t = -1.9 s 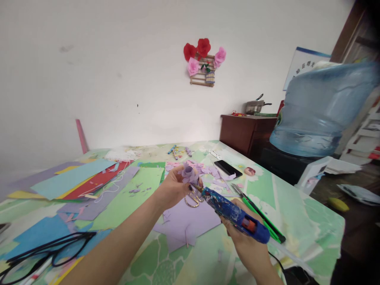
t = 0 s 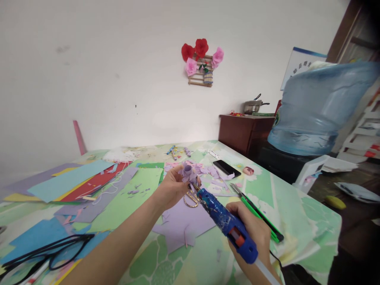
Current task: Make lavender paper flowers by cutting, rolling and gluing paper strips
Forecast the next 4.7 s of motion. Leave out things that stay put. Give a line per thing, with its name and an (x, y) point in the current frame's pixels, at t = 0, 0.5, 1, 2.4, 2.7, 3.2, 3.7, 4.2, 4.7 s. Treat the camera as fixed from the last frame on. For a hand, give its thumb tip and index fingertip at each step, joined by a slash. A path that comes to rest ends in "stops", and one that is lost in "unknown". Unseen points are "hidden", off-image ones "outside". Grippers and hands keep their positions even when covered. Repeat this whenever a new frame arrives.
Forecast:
blue hot glue gun: (224, 222) (233, 225) (288, 195) (283, 205) stops
rolled lavender paper flower: (190, 175) (189, 175) (189, 175) (198, 181) stops
left hand: (195, 187)/(190, 178) (193, 187)/(188, 177) (194, 183)/(190, 176) (203, 181)/(199, 173) (203, 180)/(200, 173) (205, 182)/(202, 174) (205, 182)/(199, 175) (202, 181)/(198, 170) (202, 180)/(194, 173)
right hand: (230, 225)/(228, 223) (231, 225)/(229, 220) (282, 202)/(293, 201) (206, 178)/(208, 181) (206, 178)/(208, 180) (206, 179)/(209, 182) (204, 179)/(208, 183) (206, 178)/(209, 180) (205, 177)/(208, 177)

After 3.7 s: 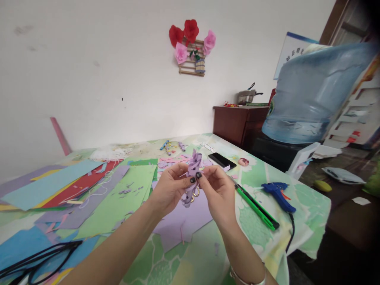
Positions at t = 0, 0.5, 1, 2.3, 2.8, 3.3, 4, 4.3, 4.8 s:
rolled lavender paper flower: (192, 176) (192, 175) (192, 174) (191, 174) (193, 175) (183, 165) (179, 167) (177, 169) (176, 169)
left hand: (199, 178)/(193, 170) (196, 176)/(192, 164) (196, 175)/(187, 169) (196, 176)/(188, 170) (198, 179)/(189, 173) (187, 171)/(175, 159) (181, 182)/(169, 171) (179, 195)/(169, 180) (176, 200)/(169, 193)
right hand: (199, 175)/(203, 178) (201, 173)/(203, 174) (199, 171)/(203, 171) (199, 172)/(201, 173) (197, 173)/(202, 173) (193, 181)/(191, 169) (169, 194)/(170, 191) (170, 197)/(170, 193) (171, 194)/(176, 193)

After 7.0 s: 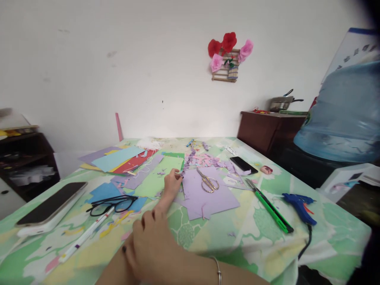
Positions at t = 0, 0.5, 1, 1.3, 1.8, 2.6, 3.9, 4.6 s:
rolled lavender paper flower: (188, 161) (196, 159) (192, 153) (197, 158) (201, 161) (203, 162) stops
left hand: (181, 178)/(180, 173) (198, 180)/(187, 177) (195, 179)/(183, 176) (198, 181)/(186, 178) (201, 184)/(188, 181) (203, 186)/(192, 180) stops
right hand: (125, 247)/(135, 236) (135, 242)/(145, 226) (189, 183)/(189, 192) (204, 170)/(201, 173) (201, 176)/(200, 177) (200, 178)/(196, 177) (202, 180)/(197, 177) (202, 180)/(200, 178)

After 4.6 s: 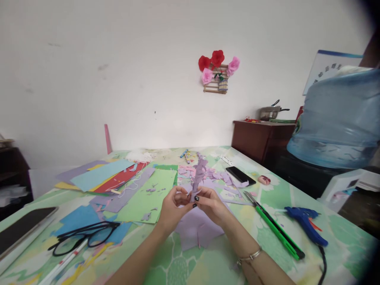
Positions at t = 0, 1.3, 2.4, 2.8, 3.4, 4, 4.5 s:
rolled lavender paper flower: (198, 177) (194, 180) (177, 199) (168, 193) (137, 190) (112, 192) (77, 201)
left hand: (195, 203)/(185, 195) (197, 203)/(188, 196) (178, 189)/(179, 183) (169, 185)/(165, 180) (136, 176)/(138, 173) (101, 181)/(106, 175) (66, 192)/(63, 186)
right hand: (195, 198)/(193, 196) (195, 198)/(190, 195) (185, 218)/(177, 216) (215, 185)/(213, 178) (209, 189)/(207, 185) (164, 237)/(160, 230) (132, 193)/(133, 188)

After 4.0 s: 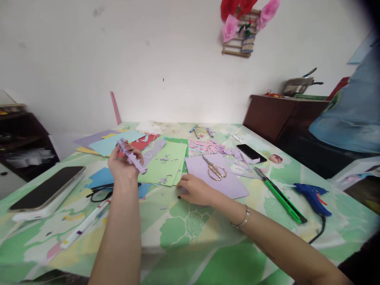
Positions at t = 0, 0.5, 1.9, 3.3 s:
rolled lavender paper flower: (132, 157) (104, 162) (108, 161) hidden
white string: (149, 151) (147, 154) (193, 126) (178, 147)
left hand: (121, 146)/(125, 141) (92, 153)/(88, 147) (93, 147)/(97, 144) unknown
right hand: (181, 197)/(178, 191) (148, 160)/(149, 156) (197, 112)/(197, 111) (246, 158)/(247, 156)

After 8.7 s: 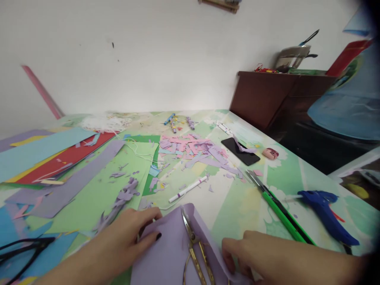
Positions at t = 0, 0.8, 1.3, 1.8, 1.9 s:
large lavender paper sheet: (178, 253) (200, 253) stops
black-framed glasses: (18, 257) (18, 257) outside outside outside
white marker pen: (188, 189) (183, 192) (182, 192) (183, 195) (183, 195)
left hand: (159, 229)/(158, 232) (30, 199)/(52, 192) outside outside outside
right hand: outside/(235, 279) (192, 189)/(186, 192) (192, 179)/(190, 184) (203, 156)/(203, 159) (203, 157)/(203, 160)

